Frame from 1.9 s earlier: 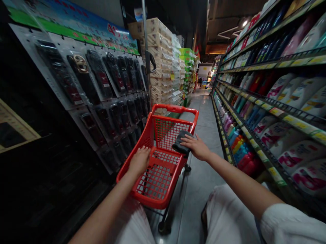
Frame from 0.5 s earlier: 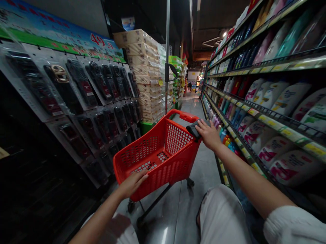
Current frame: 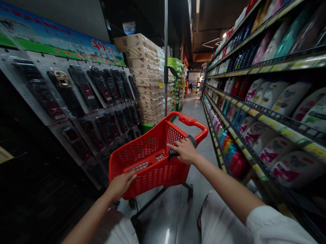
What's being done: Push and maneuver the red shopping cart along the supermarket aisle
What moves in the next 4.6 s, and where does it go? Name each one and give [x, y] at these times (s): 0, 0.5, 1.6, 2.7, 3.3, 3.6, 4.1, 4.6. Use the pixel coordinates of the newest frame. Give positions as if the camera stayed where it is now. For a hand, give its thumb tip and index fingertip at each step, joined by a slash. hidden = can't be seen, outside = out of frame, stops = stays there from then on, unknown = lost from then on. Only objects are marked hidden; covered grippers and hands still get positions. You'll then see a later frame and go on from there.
red shopping cart: [155, 161] [152, 162] [151, 157] [154, 161] [155, 162] [154, 163] [153, 162] [148, 163]
dark gray cleaning cloth: [184, 146] [198, 140] [195, 133] [203, 126] [195, 129] [189, 148] [195, 140] [192, 133]
left hand: [136, 175]/[139, 176] [138, 179]/[136, 184] [163, 162]/[158, 171] [173, 160]/[174, 167] [176, 159]/[176, 166] [176, 160]/[176, 168] [177, 157]/[177, 166] [174, 157]/[174, 166]
right hand: [176, 155]/[168, 144] [195, 146]/[191, 138] [197, 135]/[194, 131] [200, 127]/[200, 123] [196, 133]/[196, 124] [188, 153]/[191, 141] [191, 142]/[193, 137] [188, 135]/[191, 129]

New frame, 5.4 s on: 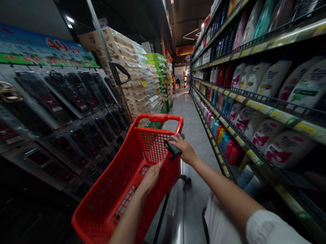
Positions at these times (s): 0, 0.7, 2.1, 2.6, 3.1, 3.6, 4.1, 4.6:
dark gray cleaning cloth: [173, 147] [182, 131] [177, 136] [170, 144] [177, 139] [169, 150] [171, 155] [174, 137]
left hand: [163, 162]/[167, 170] [162, 164]/[168, 166] [162, 164]/[162, 171] [157, 162]/[162, 165] [154, 160]/[166, 166] [154, 158]/[166, 165] [153, 158]/[160, 164] [164, 149]/[166, 155]
right hand: [179, 150]/[168, 143] [186, 132]/[187, 120] [176, 138]/[177, 132] [175, 150]/[167, 141] [179, 144]/[176, 134] [178, 156]/[169, 146] [176, 157]/[168, 150] [170, 141]/[171, 135]

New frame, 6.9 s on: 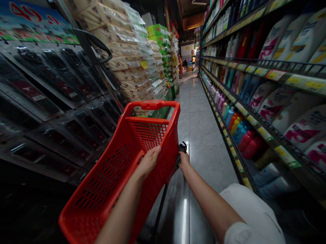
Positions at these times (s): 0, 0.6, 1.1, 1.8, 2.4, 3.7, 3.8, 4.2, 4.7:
red shopping cart: [131, 167] [131, 169] [129, 168] [130, 167] [132, 167] [136, 161] stops
dark gray cleaning cloth: [181, 152] [174, 137] [171, 137] [169, 157] [169, 156] [171, 151] [173, 155] [175, 155] [173, 160]
left hand: [163, 147]/[167, 152] [163, 146]/[168, 146] [161, 144]/[167, 145] [160, 146]/[164, 149] [159, 146]/[163, 148] [161, 159]/[164, 152] stops
right hand: [177, 147]/[176, 145] [177, 143]/[173, 133] [176, 146]/[170, 134] [171, 157]/[164, 153] [171, 157]/[163, 154] [170, 158]/[171, 147] [172, 160]/[173, 150] [172, 160]/[172, 151] unknown

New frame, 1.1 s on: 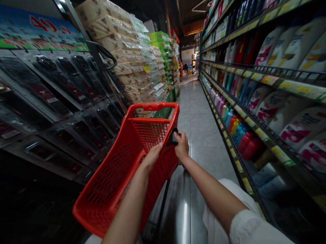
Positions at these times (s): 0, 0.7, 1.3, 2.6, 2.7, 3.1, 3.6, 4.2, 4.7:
red shopping cart: [135, 165] [136, 164] [137, 164] [141, 158] stops
dark gray cleaning cloth: [173, 137] [171, 156] [171, 155] [173, 151] [175, 155] [176, 155] [175, 160] [173, 167] [175, 141]
left hand: [164, 142]/[170, 144] [164, 144]/[167, 148] [163, 145]/[166, 147] [164, 156]/[167, 151] [164, 155]/[167, 151] [164, 156]/[165, 151] [165, 157]/[167, 153] [164, 153]/[167, 150] [162, 156]/[166, 152]
right hand: [178, 145]/[172, 135] [173, 156]/[166, 152] [173, 156]/[165, 153] [172, 158]/[173, 147] [174, 159]/[174, 150] [174, 160]/[174, 151] unknown

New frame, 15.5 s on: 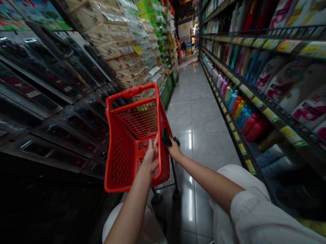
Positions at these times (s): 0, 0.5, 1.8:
dark gray cleaning cloth: [166, 138] [166, 143] [167, 150]
left hand: [152, 138]/[160, 133] [154, 138]/[161, 131] [161, 135]/[160, 130]
right hand: [165, 145]/[162, 138] [163, 149]/[162, 142] [165, 160]/[161, 153]

